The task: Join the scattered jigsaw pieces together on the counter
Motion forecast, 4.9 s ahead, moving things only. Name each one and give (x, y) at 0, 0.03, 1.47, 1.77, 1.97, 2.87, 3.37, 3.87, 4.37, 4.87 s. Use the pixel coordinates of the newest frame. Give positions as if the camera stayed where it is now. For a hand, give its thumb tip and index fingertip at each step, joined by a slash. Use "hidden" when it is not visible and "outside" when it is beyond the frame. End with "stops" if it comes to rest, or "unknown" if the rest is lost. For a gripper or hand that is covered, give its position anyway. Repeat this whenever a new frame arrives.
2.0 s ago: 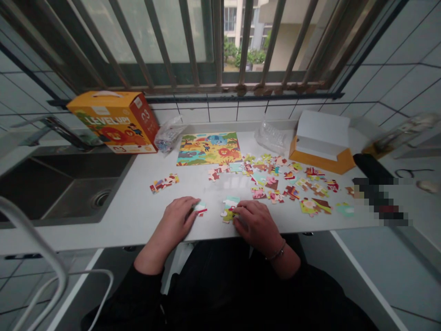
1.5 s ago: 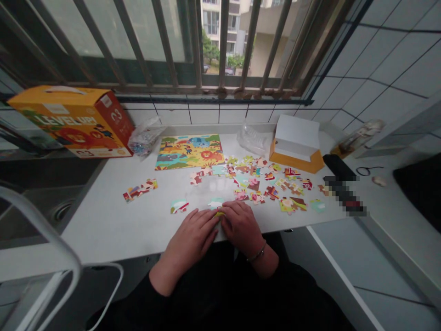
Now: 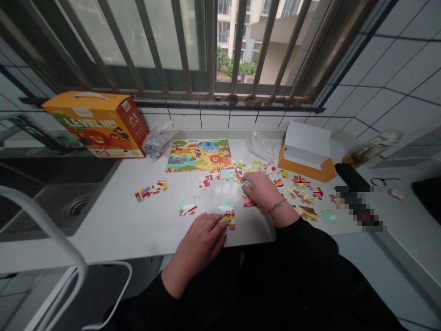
mint sky jigsaw piece: (227, 174) (227, 174) (212, 208) (211, 208) (211, 206) (214, 205) (216, 206) (216, 206) (216, 206) hidden
mint sky jigsaw piece: (328, 217) (328, 217) (328, 217) (328, 217) (328, 217) (328, 217) (328, 217) (331, 214) (297, 202) (208, 211)
left hand: (222, 236)/(230, 226) (222, 236)/(230, 226) (223, 238)/(231, 227) (222, 238)/(226, 232) (220, 233)/(224, 223) (223, 230)/(225, 213) (224, 230)/(225, 212) (223, 229)/(222, 212) (206, 220)/(205, 210) (205, 220)/(206, 205)
right hand: (245, 186)/(242, 181) (242, 184)/(239, 179) (218, 214)/(219, 213) (222, 215)/(218, 217) (225, 218)/(216, 213) (231, 225)/(225, 216) (286, 208)/(282, 202) (328, 218)/(337, 220) (297, 204)/(297, 195) (212, 208)/(206, 199)

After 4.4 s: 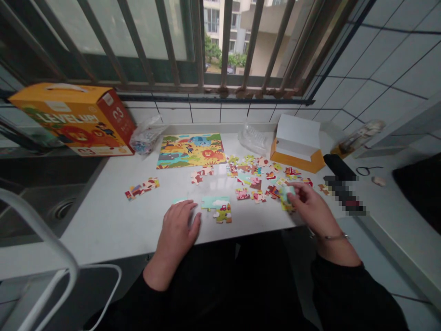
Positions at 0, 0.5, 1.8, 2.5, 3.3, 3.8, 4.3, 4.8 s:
mint jigsaw piece with red stripe: (180, 202) hidden hidden (169, 206) (170, 206) (166, 204) hidden hidden
mint sky jigsaw piece: (207, 202) hidden (204, 199) (207, 201) (217, 201) stops
mint sky jigsaw piece: (287, 193) (201, 207) (194, 202) (200, 203) hidden hidden hidden hidden
mint and green jigsaw piece: hidden hidden (254, 170) (254, 170) (247, 174) (208, 198) (192, 202) (192, 204)
left hand: (199, 215)/(198, 206) (198, 215)/(198, 201) (185, 215)/(191, 205) (199, 220)/(204, 209) (211, 221)/(213, 207) (196, 208)/(199, 196) (184, 212)/(187, 210) (186, 213)/(189, 203)
right hand: (287, 195)/(287, 187) (205, 203)/(199, 195) (207, 219)/(198, 210) (215, 218)/(206, 208) (247, 183)/(245, 178) (209, 203)/(208, 196) (207, 212)/(203, 209) (206, 211)/(200, 203)

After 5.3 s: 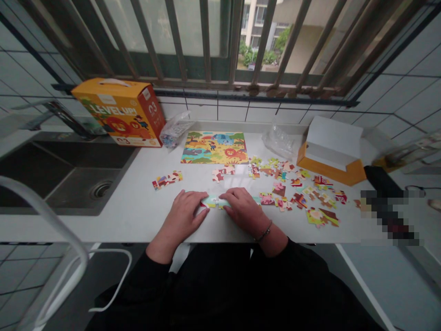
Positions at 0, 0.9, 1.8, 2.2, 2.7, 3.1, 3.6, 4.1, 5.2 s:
mint and green jigsaw piece: (214, 201) (214, 203) (214, 207) (213, 190) stops
left hand: (207, 208)/(209, 197) (209, 212)/(210, 205) (211, 214)/(211, 207) (211, 215)/(211, 206) (211, 215)/(211, 207) (209, 212)/(211, 206) (221, 212)/(222, 203) stops
right hand: (226, 206)/(219, 199) (221, 209)/(218, 206) (214, 224)/(216, 203) (219, 222)/(219, 201) (217, 223)/(216, 205) (247, 228)/(241, 215) (244, 228)/(242, 213) (337, 192)/(334, 189) (322, 183)/(324, 182)

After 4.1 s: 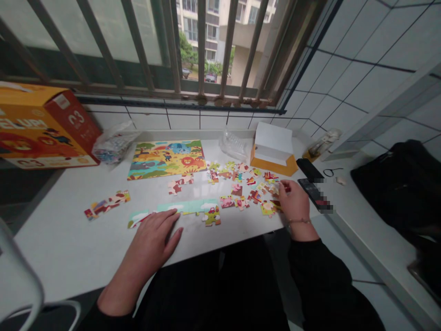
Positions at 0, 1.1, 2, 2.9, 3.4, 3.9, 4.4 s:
red roof peak jigsaw piece: (271, 177) (273, 179) (272, 178) (272, 178) (272, 178) (272, 178) (256, 181)
left hand: (180, 230)/(181, 217) (179, 230)/(180, 218) (180, 229)/(180, 219) (178, 229)/(179, 219) (178, 229)/(179, 224) stops
right hand: (280, 186)/(279, 183) (268, 181)/(271, 179) (273, 191)/(275, 192) (289, 189)/(294, 189) (284, 187)/(290, 186) (280, 185)/(277, 181) (249, 185)/(255, 183)

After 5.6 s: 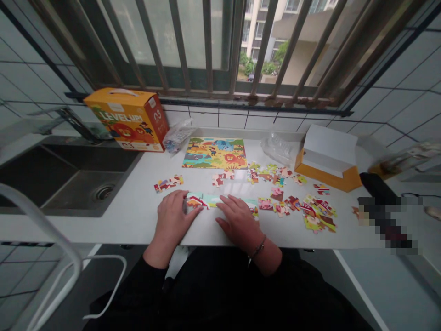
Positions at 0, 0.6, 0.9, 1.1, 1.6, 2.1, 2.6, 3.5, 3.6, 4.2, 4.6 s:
red striped barn jigsaw piece: (321, 189) (321, 189) (321, 189) (321, 189) (321, 189) (321, 189) (324, 191) (269, 198) (249, 206) (234, 213) (233, 214)
left hand: (200, 206)/(189, 194) (202, 213)/(200, 200) (203, 215)/(204, 204) (204, 215)/(204, 206) (205, 216)/(203, 207) (205, 216)/(206, 205) (192, 205)/(191, 197) (181, 203)/(182, 196) (182, 204)/(184, 197) (185, 209)/(192, 204) (187, 211)/(195, 206)
right hand: (219, 217)/(216, 206) (219, 220)/(216, 207) (219, 220)/(216, 207) (219, 220)/(216, 207) (219, 221)/(215, 208) (232, 212)/(226, 206) (318, 190)/(324, 197) (268, 206)/(276, 199) (250, 215)/(255, 206) (237, 222)/(241, 211) (236, 222)/(240, 212)

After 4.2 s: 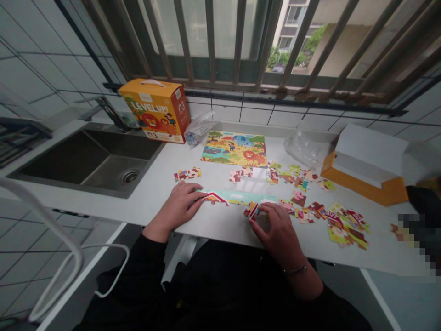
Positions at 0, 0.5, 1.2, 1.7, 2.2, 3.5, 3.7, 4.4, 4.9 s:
red striped barn jigsaw piece: (252, 211) (250, 212) (251, 213) (275, 225) (272, 229) (218, 213) (207, 203) (208, 204) (211, 203)
left hand: (202, 200)/(208, 196) (203, 203)/(211, 198) (208, 201)/(210, 198) (205, 194)/(207, 191) (195, 190)/(201, 183) (207, 227)/(219, 218) (204, 215)/(213, 209) stops
right hand: (253, 220)/(258, 210) (252, 221)/(256, 210) (252, 221)/(256, 209) (277, 235)/(279, 221) (278, 240)/(278, 225) (255, 223)/(253, 209) stops

